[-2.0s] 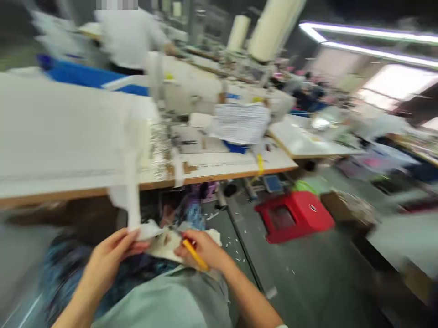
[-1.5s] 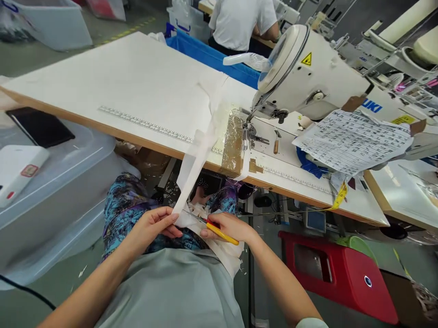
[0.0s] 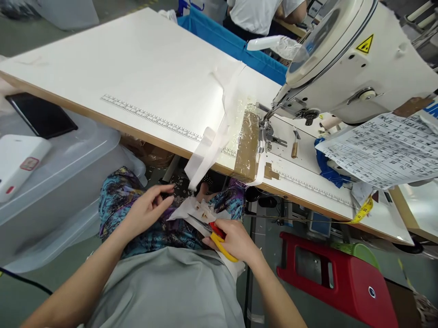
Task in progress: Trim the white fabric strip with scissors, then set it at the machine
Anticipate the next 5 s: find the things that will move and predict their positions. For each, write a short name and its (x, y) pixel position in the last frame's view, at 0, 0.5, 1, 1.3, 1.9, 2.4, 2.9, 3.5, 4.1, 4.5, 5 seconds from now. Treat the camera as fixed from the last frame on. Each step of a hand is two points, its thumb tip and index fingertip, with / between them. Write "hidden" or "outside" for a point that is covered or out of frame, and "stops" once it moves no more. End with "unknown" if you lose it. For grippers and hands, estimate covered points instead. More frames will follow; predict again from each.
scissors with yellow and red handles: (214, 234) (227, 245) (228, 245) (232, 244) (229, 240) (222, 238) (220, 238) (223, 235) (321, 276) (294, 298) (223, 250)
white fabric strip: (211, 148) (215, 146) (169, 134) (173, 145) (186, 148) (183, 149) (184, 149) (184, 149) (189, 149) (195, 160) (211, 161)
left hand: (176, 197)/(177, 189) (201, 187)/(203, 188) (148, 205)/(145, 210) (191, 215)/(196, 210) (209, 219)/(201, 228) (204, 216)/(197, 225) (203, 216)/(197, 225) (214, 222)/(207, 229) unknown
right hand: (203, 238)/(223, 238) (212, 248)/(229, 250) (212, 248)/(223, 250) (215, 242)/(227, 246) (215, 246)/(229, 245) (208, 245)/(227, 243) (208, 242)/(229, 242) (206, 235)/(221, 235) (295, 259)/(285, 268) (275, 289)/(285, 298) (211, 258)/(228, 254)

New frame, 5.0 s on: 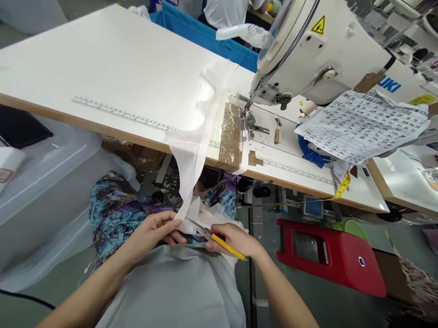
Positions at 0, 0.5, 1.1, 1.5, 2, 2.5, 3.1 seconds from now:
scissors with yellow and red handles: (215, 238) (204, 233) (204, 230) (217, 242) (224, 231) (217, 231) (213, 229)
white fabric strip: (192, 153) (189, 154) (193, 147) (192, 143) (168, 144) (180, 147) (179, 148)
left hand: (185, 220)/(183, 229) (178, 219)/(177, 229) (180, 217)/(180, 225) (190, 182)/(195, 186) (194, 212)/(190, 218) (200, 209)/(194, 218) (195, 208)/(187, 219)
right hand: (203, 247)/(221, 241) (193, 242)/(214, 234) (194, 236)/(213, 231) (204, 247)/(220, 246) (212, 233)/(221, 239) (205, 237)/(218, 238) (201, 235)/(219, 234)

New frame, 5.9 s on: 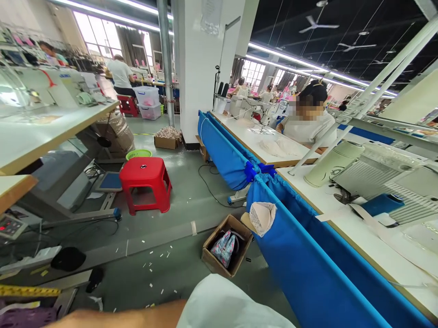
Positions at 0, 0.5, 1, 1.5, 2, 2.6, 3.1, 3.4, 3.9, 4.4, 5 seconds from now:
scissors with yellow and red handles: hidden (139, 268) outside hidden hidden hidden hidden outside hidden hidden hidden

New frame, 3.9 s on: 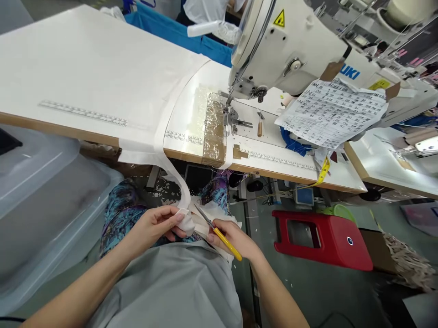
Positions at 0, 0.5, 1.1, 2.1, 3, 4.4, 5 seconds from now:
scissors with yellow and red handles: (218, 232) (207, 235) (203, 232) (316, 261) (201, 236) (193, 231) (218, 237)
white fabric strip: (156, 150) (155, 152) (156, 152) (156, 159) (177, 156) (180, 146) (146, 141)
left hand: (188, 215)/(185, 221) (183, 214)/(177, 224) (182, 216)/(174, 227) (174, 96)/(165, 112) (164, 223)/(165, 231) (160, 215)/(162, 216) (129, 201)/(125, 203)
right hand: (203, 241)/(216, 239) (194, 241)/(212, 239) (189, 240)/(208, 235) (293, 252)/(291, 259) (189, 245)/(207, 238) (183, 237)/(202, 233) (204, 238)/(217, 239)

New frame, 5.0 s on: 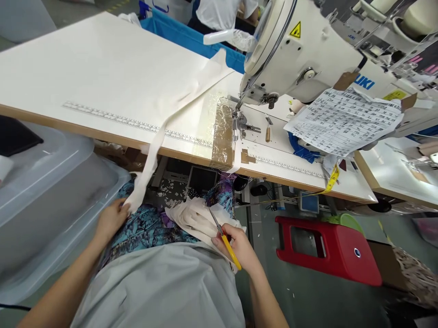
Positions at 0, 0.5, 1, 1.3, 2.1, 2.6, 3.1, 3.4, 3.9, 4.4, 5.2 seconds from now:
scissors with yellow and red handles: (224, 240) (212, 239) (208, 238) (208, 237) (206, 230) (264, 260) (292, 286) (221, 245) (203, 238) (200, 235) (217, 242)
white fabric strip: (157, 141) (154, 151) (162, 152) (162, 152) (163, 151) (160, 155) (183, 149) (187, 156) (180, 157) (181, 155) (183, 148)
left hand: (139, 199)/(134, 201) (184, 227)/(178, 234) (186, 219)/(180, 231) (183, 219)/(178, 232) (192, 224)/(187, 233) (180, 100)/(178, 104) (174, 198)/(169, 206) (183, 225)/(183, 228) (175, 227)/(169, 236) (175, 225)/(168, 236) (190, 184)/(190, 191)
right hand: (210, 239)/(223, 241) (197, 249)/(211, 246) (195, 249)/(213, 244) (194, 248)/(215, 242) (188, 238)/(202, 234) (245, 248)/(245, 255) (274, 279)/(282, 285) (209, 255)/(223, 253) (192, 247)/(211, 239) (189, 245)/(206, 237) (203, 245)/(217, 246)

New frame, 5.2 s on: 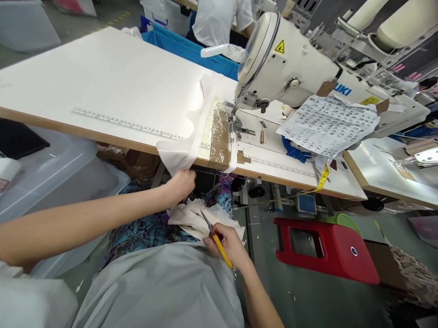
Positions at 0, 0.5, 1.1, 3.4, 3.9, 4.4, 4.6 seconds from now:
scissors with yellow and red handles: (216, 239) (217, 233) (210, 237) (334, 309) (295, 302) (210, 237) (201, 233)
white fabric strip: (183, 150) (144, 146) (148, 149) (191, 166) (183, 158) (194, 158) (191, 158)
left hand: (190, 184)/(190, 192) (192, 217)/(189, 219) (193, 215)/(186, 226) unknown
right hand: (202, 241)/(216, 243) (206, 235)/(215, 241) (198, 243)/(213, 245) (309, 290)/(306, 296) (278, 296)/(287, 306) (197, 248)/(214, 243) (192, 243)/(207, 237)

